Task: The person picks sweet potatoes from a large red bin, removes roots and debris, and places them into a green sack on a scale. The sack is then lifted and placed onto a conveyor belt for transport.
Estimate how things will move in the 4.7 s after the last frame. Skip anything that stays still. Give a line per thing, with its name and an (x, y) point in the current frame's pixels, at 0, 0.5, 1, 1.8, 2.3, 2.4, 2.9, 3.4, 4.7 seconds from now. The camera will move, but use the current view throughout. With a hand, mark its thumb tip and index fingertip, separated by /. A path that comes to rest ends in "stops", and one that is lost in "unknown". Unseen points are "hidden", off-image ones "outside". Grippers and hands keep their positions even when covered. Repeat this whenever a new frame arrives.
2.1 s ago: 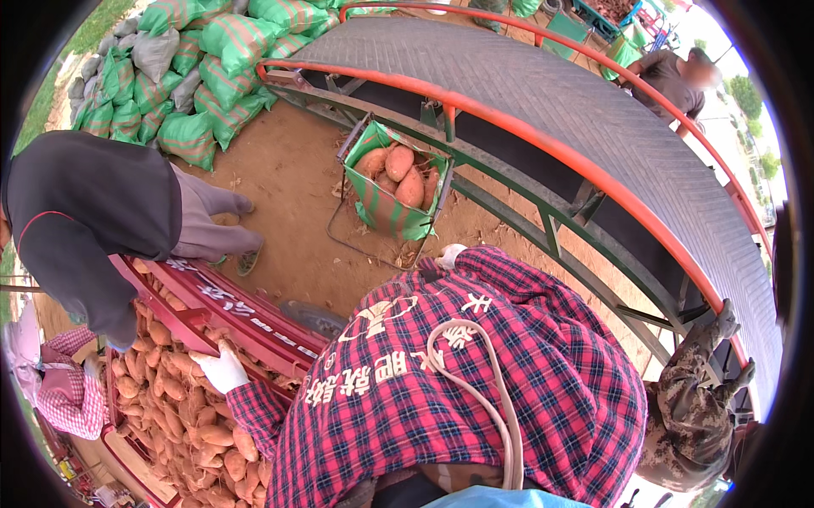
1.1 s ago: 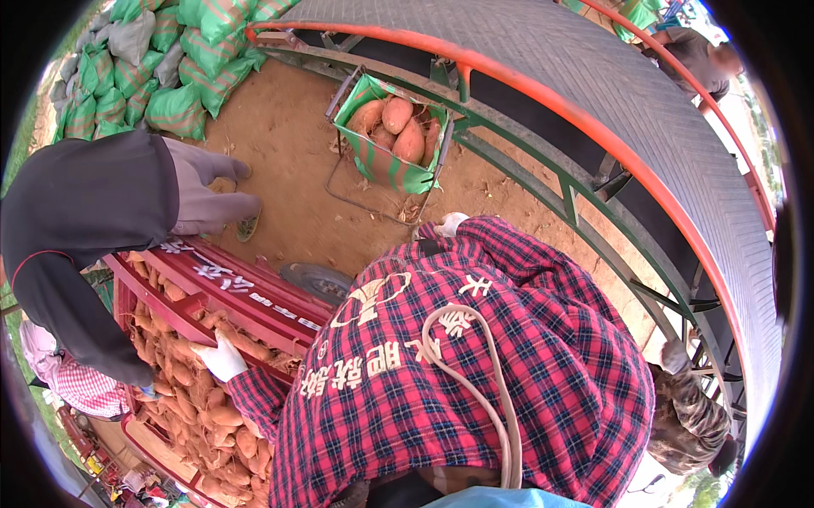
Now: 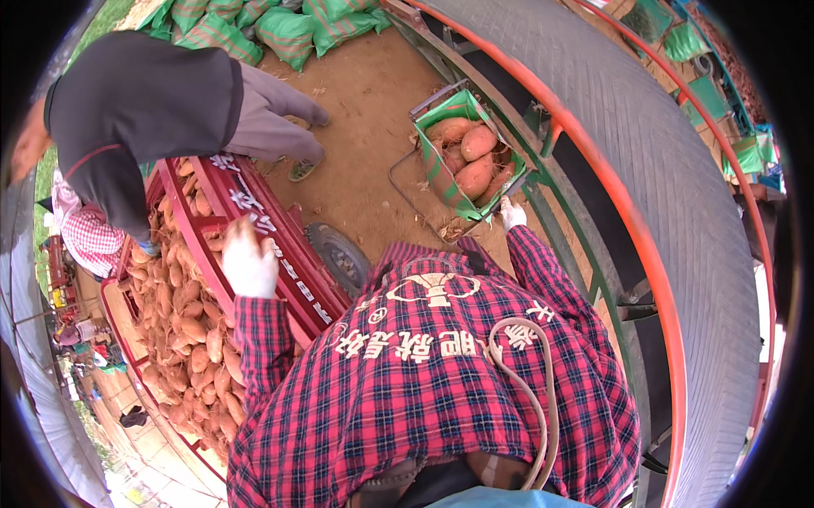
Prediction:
green striped sack of sweet potatoes: (468, 157) (477, 168) (467, 175) (440, 164) (405, 164) (399, 171) (381, 156) (381, 156) (396, 146)
metal sack-holder frame: (458, 169) (473, 171) (462, 179) (435, 171) (406, 167) (400, 175) (376, 164) (376, 164) (406, 168)
left hand: (262, 236)/(244, 217) (439, 119)/(426, 108) (432, 142)/(428, 136) (408, 144)/(398, 134) (387, 141)/(383, 130) (380, 145)/(375, 134) (369, 234)/(368, 229) (400, 237)/(401, 238) (407, 206)/(403, 220)
right hand: (501, 195)/(503, 199) (506, 227)/(510, 228) (501, 240)/(510, 237) (498, 231)/(502, 238) (453, 257)/(451, 257) (442, 264)/(439, 262) (457, 247)/(459, 238) (427, 255)/(432, 257) (428, 272)/(437, 274)

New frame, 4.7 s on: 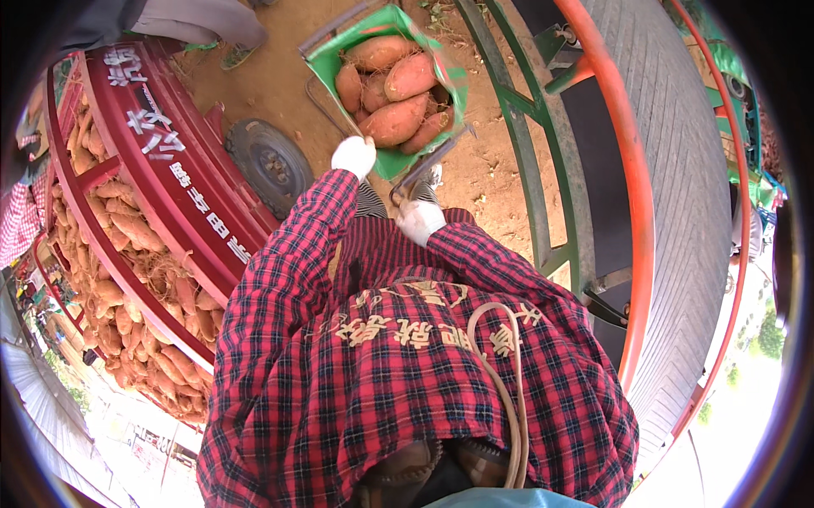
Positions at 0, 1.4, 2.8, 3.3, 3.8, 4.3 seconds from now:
green striped sack of sweet potatoes: (390, 94) (367, 60) (381, 56) (394, 48) (414, 50) (425, 66)
metal sack-holder frame: (384, 104) (375, 74) stops
left hand: (371, 135)/(362, 148) (374, 142)/(369, 159) (370, 156)/(358, 170) (350, 56)/(330, 35) (350, 70)/(347, 61) (353, 69)/(354, 60)
right hand: (394, 213)/(402, 211) (409, 9)/(410, 12) (468, 98)/(491, 107) (458, 130)/(466, 130) (473, 121)/(471, 118) (452, 138)/(453, 140)

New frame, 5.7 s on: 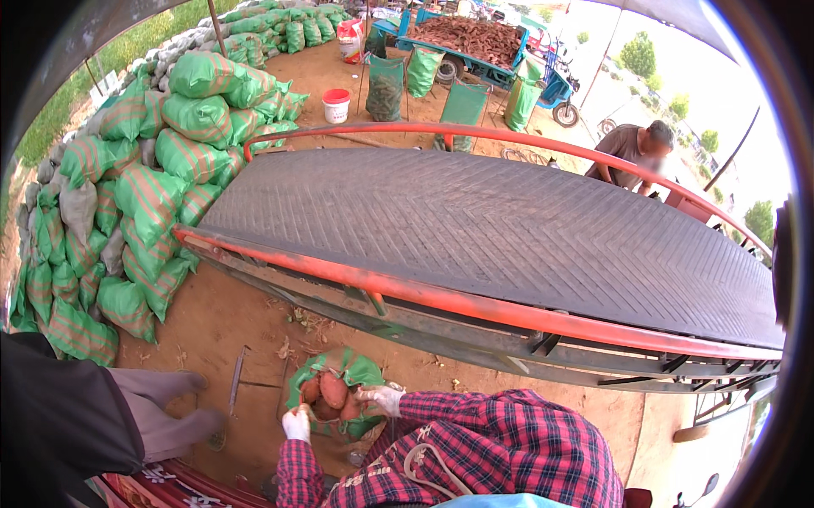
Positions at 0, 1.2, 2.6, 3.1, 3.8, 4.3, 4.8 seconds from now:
green striped sack of sweet potatoes: (333, 394) (334, 407) (322, 413) (331, 414) (176, 331) stops
left hand: (303, 405)/(306, 411) (324, 426)/(329, 432) (328, 413)/(340, 413) (320, 412)/(336, 408) (282, 435)/(283, 431) (244, 449)/(245, 456) (246, 472)/(247, 472)
right hand: (358, 408)/(352, 403) (372, 395)/(376, 401) (345, 418)/(343, 420) (331, 409)/(331, 411) (369, 392)/(368, 375) (388, 422)/(383, 414) (391, 296)/(403, 268)

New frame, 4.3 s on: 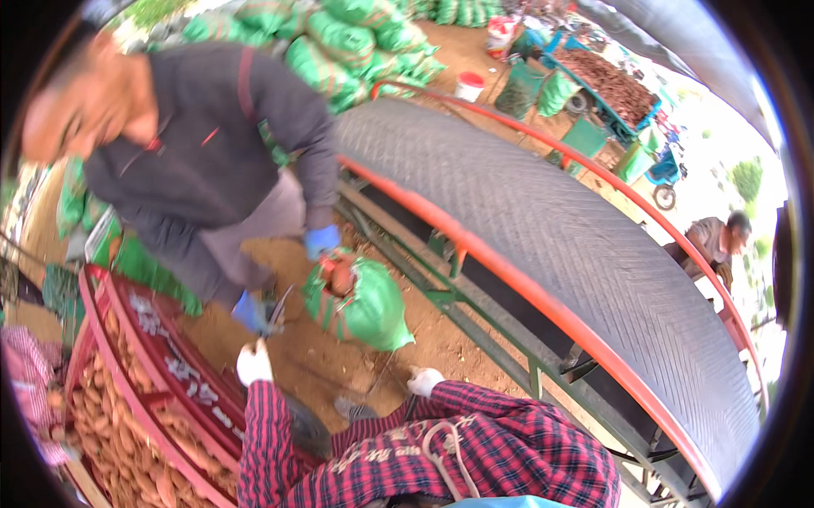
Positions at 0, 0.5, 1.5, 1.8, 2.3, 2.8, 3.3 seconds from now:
metal sack-holder frame: (337, 368) (337, 368) (318, 363) (310, 360) (308, 350) (294, 352) (293, 357)
left hand: (260, 340)/(256, 347) (247, 363)/(248, 364) (242, 351)/(242, 355) (226, 363)/(226, 366) (236, 372)/(218, 375) (345, 453)/(337, 450) outside
right hand: (410, 379)/(408, 370) (487, 256)/(508, 236) (394, 342)/(393, 341) (379, 320)/(380, 315) (377, 298)/(379, 291) (349, 296)/(352, 300) (341, 298)/(344, 307)

